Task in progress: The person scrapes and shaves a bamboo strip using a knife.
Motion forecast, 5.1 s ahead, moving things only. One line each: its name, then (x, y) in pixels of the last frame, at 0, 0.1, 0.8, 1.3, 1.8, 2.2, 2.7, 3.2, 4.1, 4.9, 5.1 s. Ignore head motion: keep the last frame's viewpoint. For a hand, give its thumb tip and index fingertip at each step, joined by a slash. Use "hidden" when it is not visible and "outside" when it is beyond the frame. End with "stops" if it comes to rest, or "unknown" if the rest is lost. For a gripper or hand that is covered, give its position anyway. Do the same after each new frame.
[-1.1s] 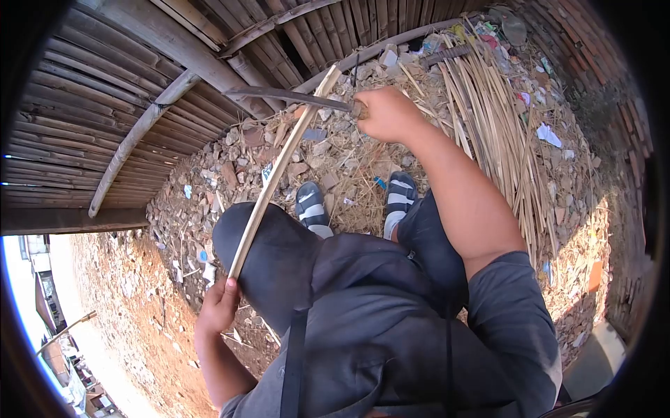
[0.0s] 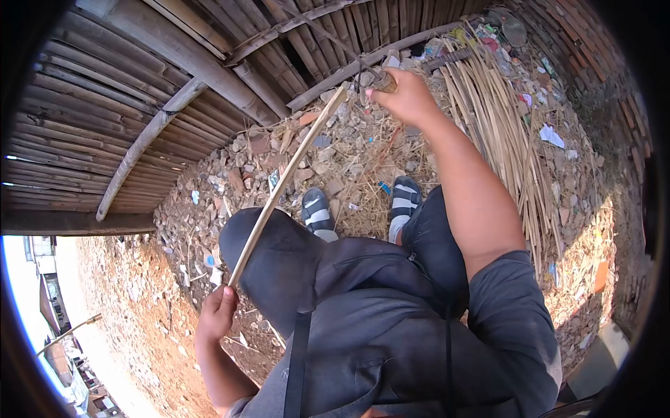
long pale bamboo strip: (285, 182) (293, 191) (243, 133) (331, 54) (341, 46) (338, 60) (349, 69) (352, 67) (319, 82) (281, 142) (285, 166)
long knife with wooden handle: (341, 45) (346, 45) (302, 99) (382, 32) (366, 49) (333, 67) (302, 118) (337, 63) (299, 115) (339, 45) (282, 142)
left hand: (229, 287)/(234, 306) (227, 278)/(219, 292) (174, 135)/(151, 126) (380, 162)/(355, 131) (335, 128)/(339, 144) (322, 142)/(318, 157) (328, 145)/(323, 162) (330, 147)/(323, 162) (277, 191)/(275, 211) (235, 266)/(234, 277) (244, 282)/(238, 292)
right hand: (368, 96)/(380, 72) (363, 99)/(373, 76) (357, 153)/(353, 137) (348, 86)/(353, 84) (365, 87)/(372, 72) (375, 105)/(372, 90) (367, 124)/(359, 114) (383, 98)/(380, 77) (368, 116)/(365, 101) (382, 89)/(387, 70) (347, 150)/(338, 133)

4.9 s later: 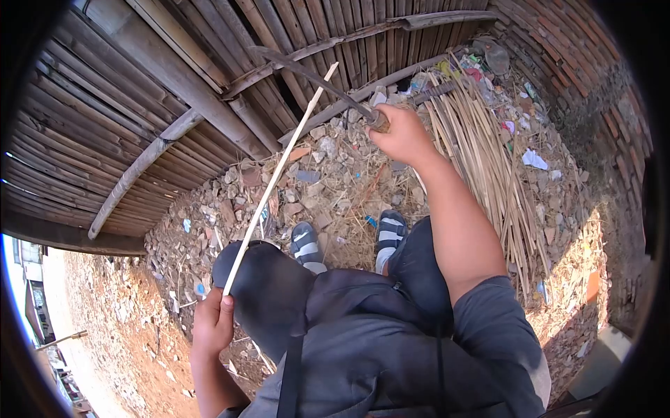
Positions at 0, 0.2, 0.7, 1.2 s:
long pale bamboo strip: (274, 180) (278, 202) (278, 220) (279, 222)
long knife with wooden handle: (330, 88) (275, 180) (270, 209) (308, 126)
left hand: (231, 294)/(228, 304) (238, 310)/(232, 319) (244, 317)/(237, 325) (245, 318)/(236, 327)
right hand: (368, 131)/(373, 112) (336, 188)/(327, 172) (325, 207)/(315, 186) (341, 165)/(340, 149)

